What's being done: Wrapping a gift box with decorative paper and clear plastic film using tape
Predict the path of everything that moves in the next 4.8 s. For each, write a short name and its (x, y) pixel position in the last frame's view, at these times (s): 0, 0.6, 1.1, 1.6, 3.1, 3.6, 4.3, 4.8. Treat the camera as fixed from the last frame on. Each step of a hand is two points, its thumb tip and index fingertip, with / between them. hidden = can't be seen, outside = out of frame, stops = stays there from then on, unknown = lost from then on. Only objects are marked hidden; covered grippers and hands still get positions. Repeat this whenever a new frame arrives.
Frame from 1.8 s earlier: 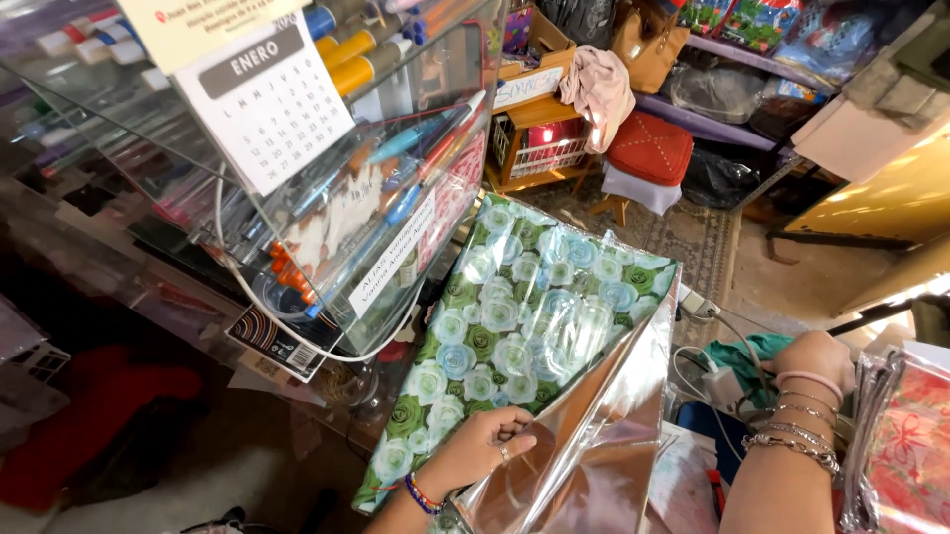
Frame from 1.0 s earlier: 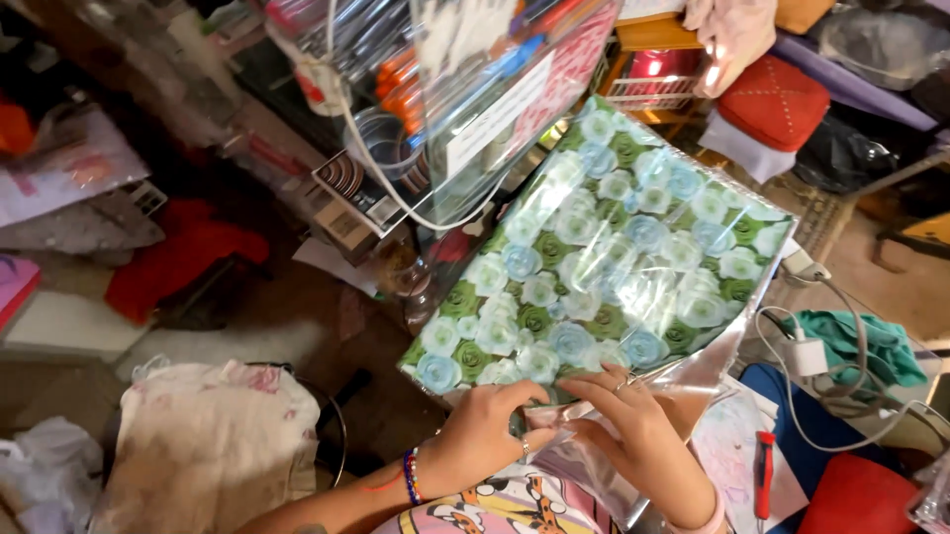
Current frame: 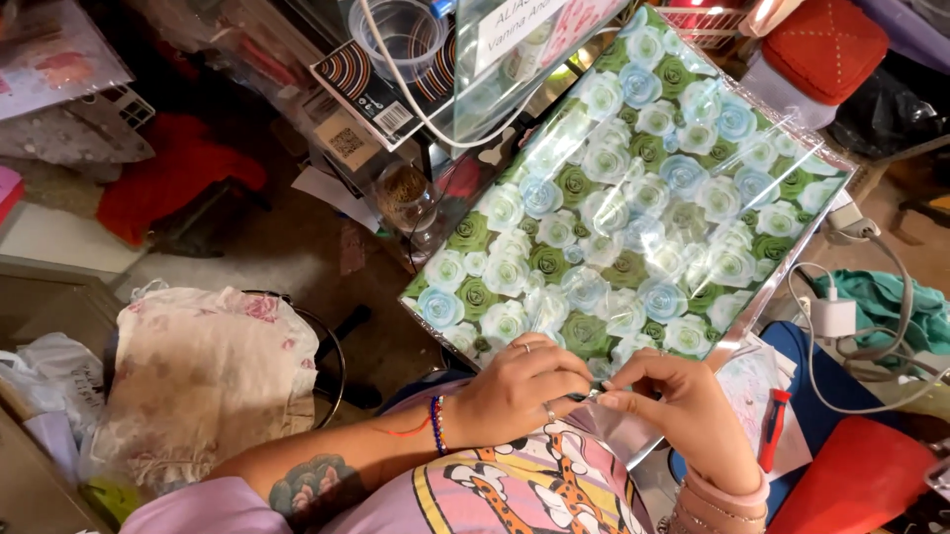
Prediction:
left hand: (585, 394)/(584, 389) (593, 396)/(605, 386) (586, 395)/(598, 395) (581, 405)/(587, 404) (596, 411)/(605, 407) (585, 411)/(605, 414) (599, 400)/(593, 399) (580, 389)/(604, 393)
right hand: (602, 395)/(612, 400) (621, 383)/(632, 383) (624, 421)/(611, 391) (617, 417)/(611, 416) (632, 434)/(622, 427) (620, 429)/(620, 434) (629, 431)/(632, 411) (629, 429)/(622, 413)

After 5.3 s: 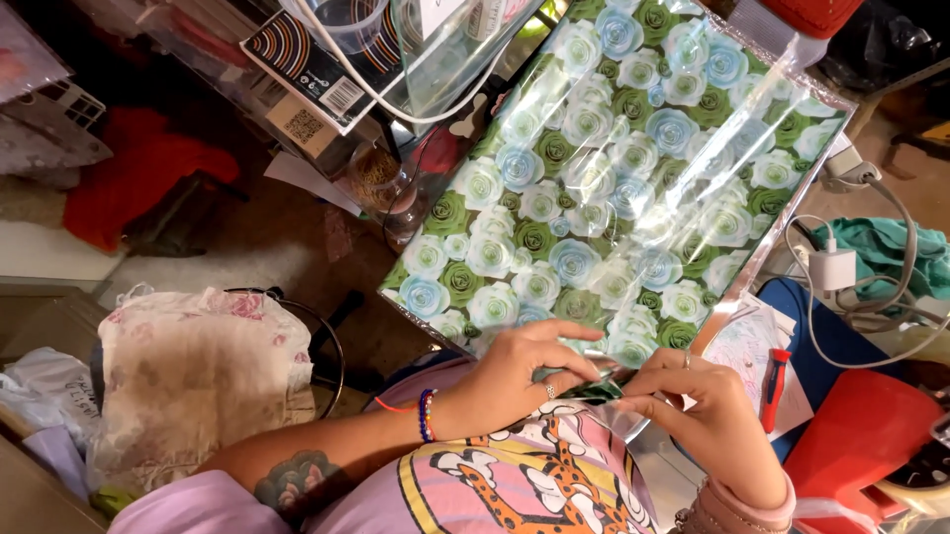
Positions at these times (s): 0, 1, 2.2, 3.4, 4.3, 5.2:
left hand: (578, 373)/(597, 380) (597, 379)/(594, 380) (593, 390)/(602, 386) (575, 383)/(601, 380) (597, 401)/(604, 389) (575, 371)/(576, 351)
right hand: (623, 401)/(620, 408) (619, 404)/(626, 380) (611, 405)/(616, 407) (616, 410)/(614, 384) (620, 400)/(619, 400) (804, 302)/(813, 273)

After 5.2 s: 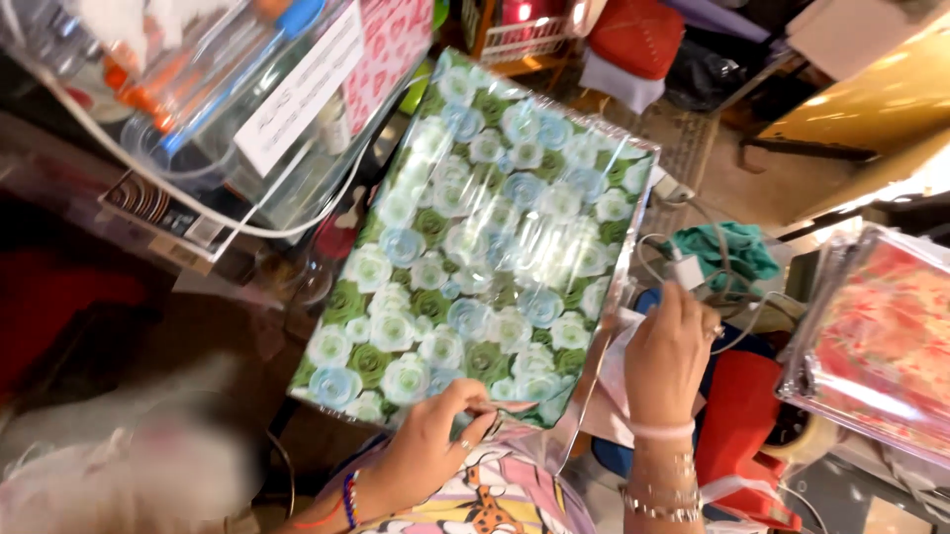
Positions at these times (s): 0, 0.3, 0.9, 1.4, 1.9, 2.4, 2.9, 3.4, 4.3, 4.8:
left hand: (490, 423)/(486, 403) (494, 420)/(493, 413) (500, 409)/(519, 416) (499, 430)/(515, 410) (469, 428)/(513, 404) (481, 427)/(505, 390) (485, 435)/(510, 401) (496, 432)/(505, 423) (472, 430)/(502, 419) (500, 427)/(504, 423)
right hand: (662, 312)/(661, 287) (748, 263)/(745, 244) (732, 257)/(764, 250) (605, 337)/(593, 336) (523, 437)/(513, 410) (523, 419)/(517, 423) (528, 424)/(534, 435) (518, 434)/(526, 437) (529, 432)/(529, 438) (521, 434)/(524, 438)

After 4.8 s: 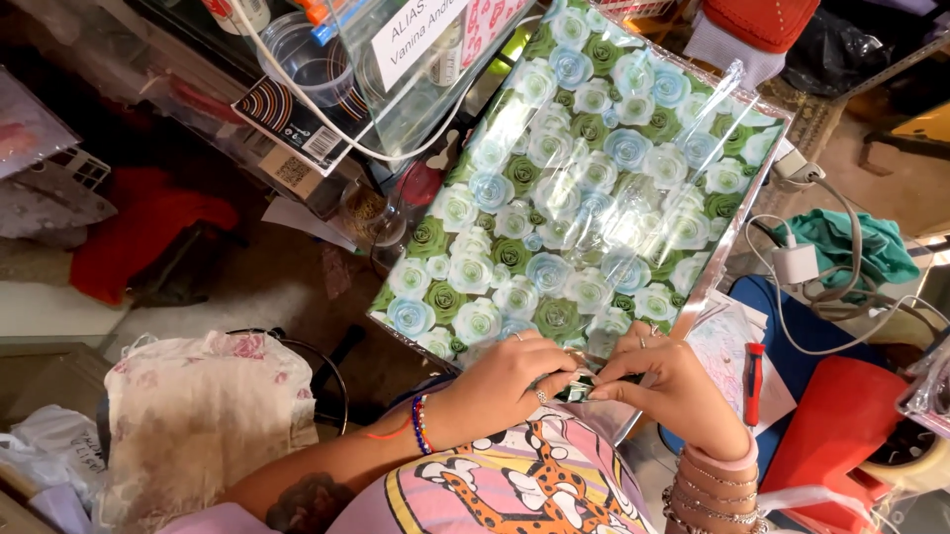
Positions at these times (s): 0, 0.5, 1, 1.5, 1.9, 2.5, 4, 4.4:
right hand: (592, 390)/(593, 395) (604, 405)/(615, 385) (602, 391)/(593, 388) (597, 399)/(595, 404) (597, 405)/(609, 385) (607, 394)/(604, 393) (613, 391)/(608, 390) (602, 396)/(600, 404)

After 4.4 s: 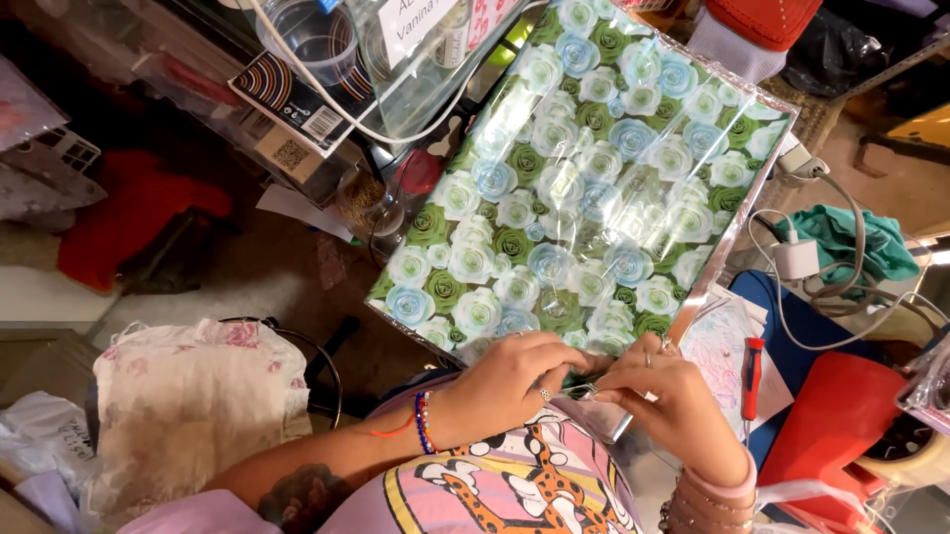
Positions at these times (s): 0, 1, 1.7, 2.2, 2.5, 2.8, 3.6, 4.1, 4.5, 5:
left hand: (552, 374)/(584, 369) (580, 382)/(570, 378) (579, 385)/(557, 378) (547, 373)/(574, 377) (577, 380)/(574, 378) (561, 375)/(574, 378) (567, 367)/(570, 358) (552, 366)/(572, 369) (572, 377)/(573, 378) (567, 383)/(571, 379)
right hand: (600, 391)/(598, 399) (587, 385)/(593, 393) (605, 398)/(598, 379) (599, 389)/(597, 399) (589, 394)/(598, 393) (583, 393)/(598, 391) (608, 385)/(601, 372) (599, 389)/(597, 396) (592, 386)/(596, 399) (587, 385)/(591, 390)

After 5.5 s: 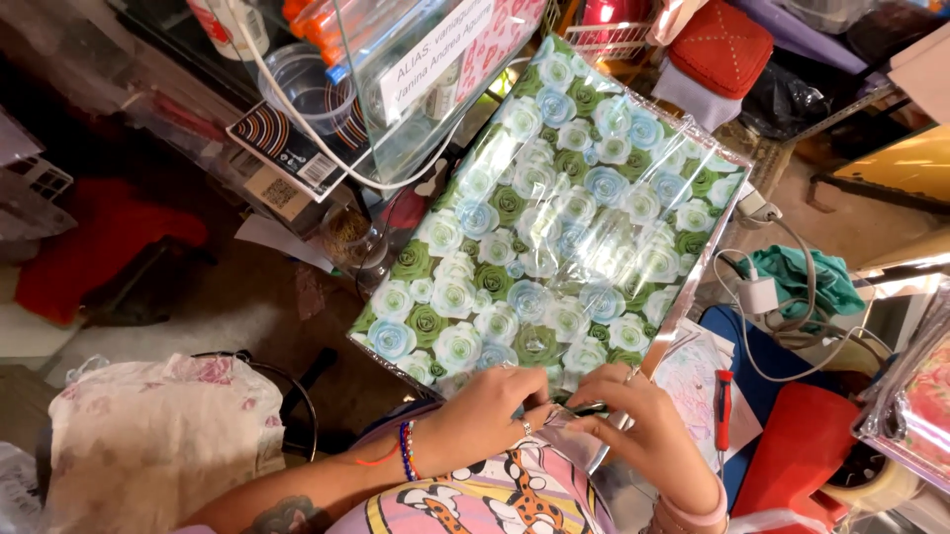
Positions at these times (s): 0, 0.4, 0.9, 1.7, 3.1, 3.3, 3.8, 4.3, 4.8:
left hand: (546, 409)/(537, 406) (542, 398)/(551, 393) (536, 401)/(556, 407) (534, 407)/(559, 410) (550, 427)/(554, 418) (550, 423)/(549, 426) (546, 433)/(544, 415) (530, 423)/(563, 426) (553, 432)/(556, 418)
right hand: (568, 422)/(568, 408) (565, 423)/(567, 421) (572, 423)/(579, 427) (583, 423)/(589, 428) (573, 434)/(584, 438) (572, 436)/(584, 437) (572, 438)/(584, 436) (571, 432)/(582, 431) (577, 441)/(572, 421)

